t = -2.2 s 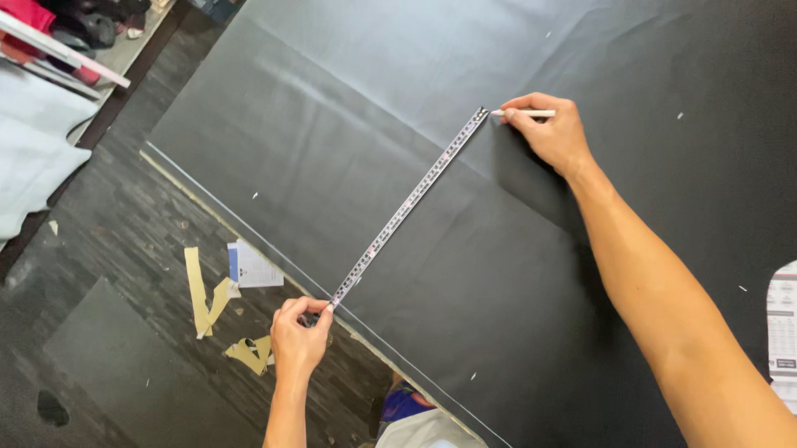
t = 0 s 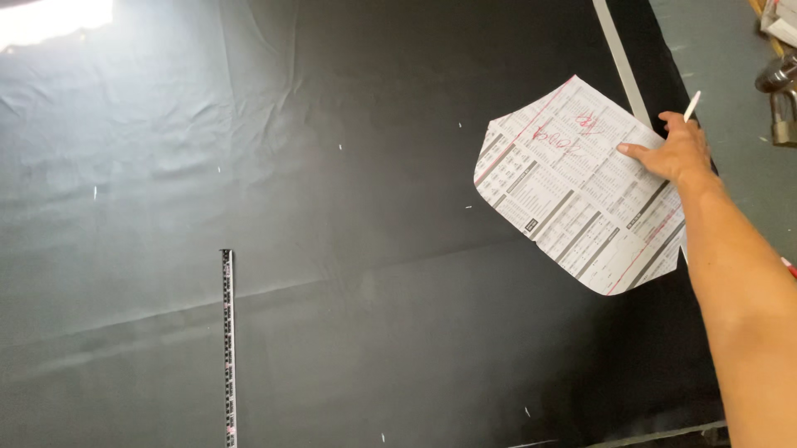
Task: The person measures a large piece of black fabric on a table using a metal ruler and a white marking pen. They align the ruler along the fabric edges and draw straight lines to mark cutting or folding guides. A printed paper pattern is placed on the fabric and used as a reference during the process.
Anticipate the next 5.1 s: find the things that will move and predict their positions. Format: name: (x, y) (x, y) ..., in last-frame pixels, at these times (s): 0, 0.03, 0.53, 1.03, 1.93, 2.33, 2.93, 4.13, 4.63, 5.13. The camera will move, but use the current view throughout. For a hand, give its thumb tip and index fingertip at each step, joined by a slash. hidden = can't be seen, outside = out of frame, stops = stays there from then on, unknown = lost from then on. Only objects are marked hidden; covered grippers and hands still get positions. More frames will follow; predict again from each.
metal tape measure: hidden hidden (232, 333) (229, 325) (229, 324) (233, 322) (229, 317) (240, 313) (241, 310) (251, 317)
white marking pen: (691, 107) (692, 108) hidden hidden (362, 310) (390, 217) (369, 209) (271, 204) (276, 205) (274, 219)
printed paper pattern with red markings: (580, 187) (579, 188) hidden hidden (373, 299) (380, 294) (375, 295) (282, 305) (279, 309) (269, 317)

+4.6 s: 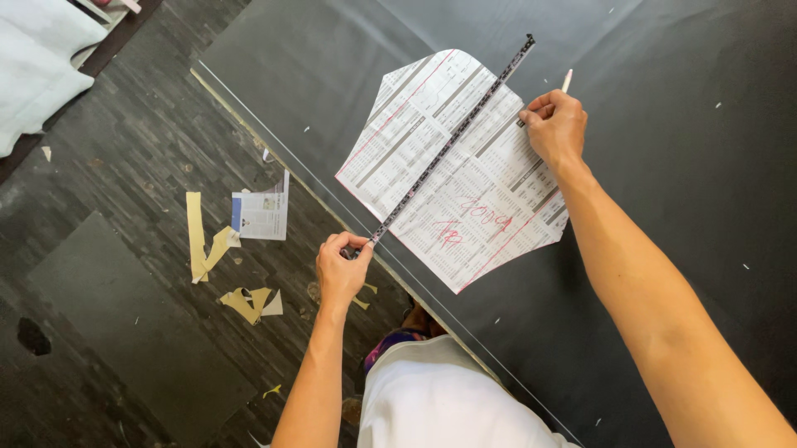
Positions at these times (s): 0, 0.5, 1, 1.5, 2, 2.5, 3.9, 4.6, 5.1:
metal tape measure: (448, 146) (447, 158) (459, 162) (460, 161) (411, 238) (387, 241) (386, 239) (385, 241) (382, 248)
white marking pen: (565, 85) (567, 99) (533, 182) (479, 154) (471, 203) (463, 253) (480, 252) (436, 211) (414, 205)
left hand: (369, 245)/(364, 243) (371, 245)/(367, 245) (376, 245)/(370, 245) (379, 244)/(373, 244) (361, 285)/(356, 279) (368, 262)/(364, 264) stops
right hand: (524, 115)/(532, 112) (528, 129)/(533, 116) (503, 197)/(511, 169) (473, 179)/(462, 163) (460, 200)/(454, 191) (456, 257)/(442, 247) (483, 267)/(467, 250) (437, 232)/(424, 217) (419, 219)/(410, 217)

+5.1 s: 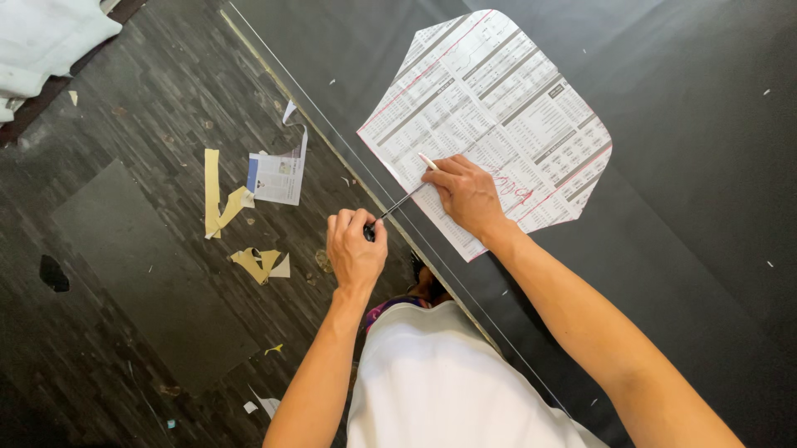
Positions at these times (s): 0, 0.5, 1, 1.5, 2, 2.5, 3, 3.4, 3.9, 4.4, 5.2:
white marking pen: (432, 165) (433, 166) (499, 173) (467, 206) stops
left hand: (380, 221)/(373, 224) (388, 215)/(384, 213) (386, 214)/(384, 212) (389, 212)/(385, 211) (388, 212)/(384, 211) (388, 211)/(384, 210) (383, 214)/(382, 209) (381, 215)/(380, 211) stops
right hand: (436, 181)/(427, 178) (435, 182)/(424, 175) (476, 192)/(475, 168) (449, 229)/(457, 187) (446, 233)/(453, 190) stops

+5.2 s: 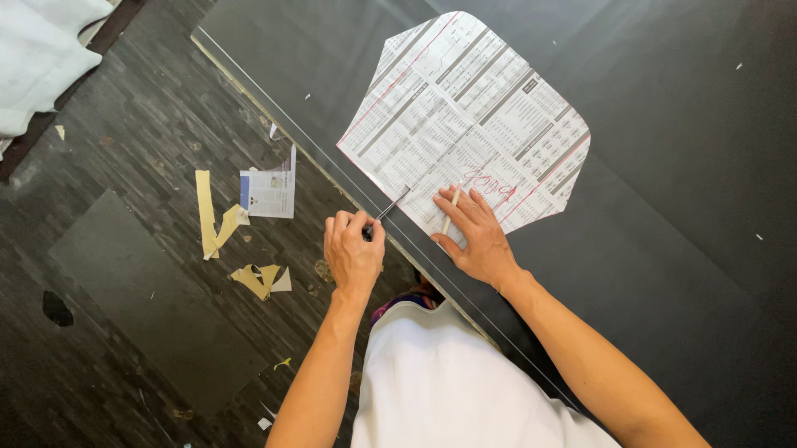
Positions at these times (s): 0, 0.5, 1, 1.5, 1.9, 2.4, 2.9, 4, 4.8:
metal tape measure: (389, 209) (392, 210) (394, 212) (443, 301) (470, 341) (462, 337) (466, 340) (457, 330) (463, 331)
white marking pen: (450, 212) (450, 212) (466, 216) (682, 302) (634, 363) (538, 352) (529, 353) stops
left hand: (377, 224)/(371, 228) (380, 225)/(372, 230) (383, 225)/(373, 232) (429, 314)/(418, 318) (458, 353)/(448, 356) (451, 349)/(443, 352) (452, 352)/(443, 356) (447, 343)/(437, 341) (450, 345)/(440, 343)
right hand: (433, 239)/(436, 198) (434, 238)/(437, 200) (448, 239)/(456, 200) (645, 301)/(667, 281) (614, 354)/(598, 342) (523, 349)/(517, 339) (516, 353)/(510, 340) stops

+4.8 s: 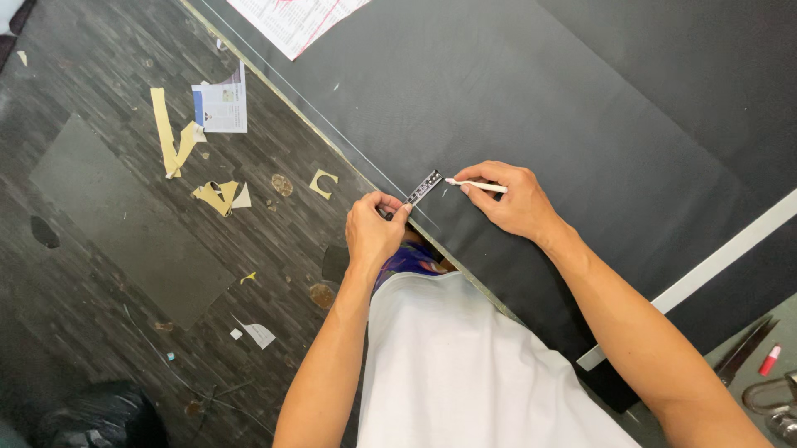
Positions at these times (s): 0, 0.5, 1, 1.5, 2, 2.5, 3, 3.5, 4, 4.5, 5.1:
metal tape measure: (420, 192) (420, 193) (422, 192) (416, 218) (347, 214) (271, 141) (275, 136) (281, 130) stops
white marking pen: (477, 185) (474, 186) (476, 183) (482, 201) (425, 101) (350, 76) outside outside outside (328, 68) (301, 90)
printed paper pattern with red markings: (294, 17) (294, 17) (294, 17) (294, 17) (294, 17) (294, 17) (361, 32) (376, 44) outside outside outside
left hand: (408, 207)/(399, 208) (409, 209)/(399, 211) (410, 211)/(399, 213) (407, 231)/(397, 233) (343, 226)/(335, 227) (264, 159)/(259, 161) (267, 153)/(261, 157) (272, 147)/(266, 151) stops
right hand: (464, 187)/(458, 177) (466, 189)/(459, 181) (466, 189)/(461, 182) (474, 206)/(470, 200) (405, 125)/(396, 98) (333, 110)/(326, 60) outside outside outside (321, 55)/(312, 68) (284, 91)/(282, 89)

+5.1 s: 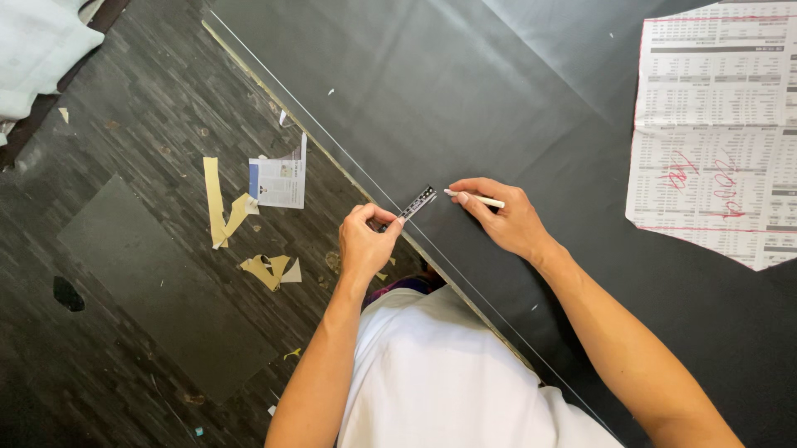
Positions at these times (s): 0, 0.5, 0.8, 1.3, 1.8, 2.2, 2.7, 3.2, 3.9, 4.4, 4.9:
metal tape measure: (413, 207) (416, 207) (415, 208) (416, 207) (362, 178) (248, 53) (251, 58) (249, 55) (250, 55) (252, 55) (257, 56)
white marking pen: (476, 198) (471, 201) (466, 201) (466, 199) (477, 195) (423, 120) (323, 40) (283, 25) (267, 20) (277, 24) (275, 18)
left hand: (402, 220)/(394, 220) (402, 222)/(393, 224) (402, 223)/(392, 225) (404, 221)/(393, 224) (349, 194)/(344, 194) (235, 67)/(228, 68) (239, 75)/(235, 75) (237, 74)/(232, 75) (238, 74)/(234, 75) (238, 74)/(234, 75) (245, 76)/(240, 76)
right hand: (460, 196)/(451, 188) (454, 203)/(449, 193) (452, 203)/(447, 195) (452, 201)/(447, 194) (459, 191)/(455, 183) (406, 118)/(403, 113) (307, 44)/(306, 37) (269, 32)/(267, 24) (254, 26)/(252, 18) (264, 30)/(263, 26) (260, 22)/(261, 18)

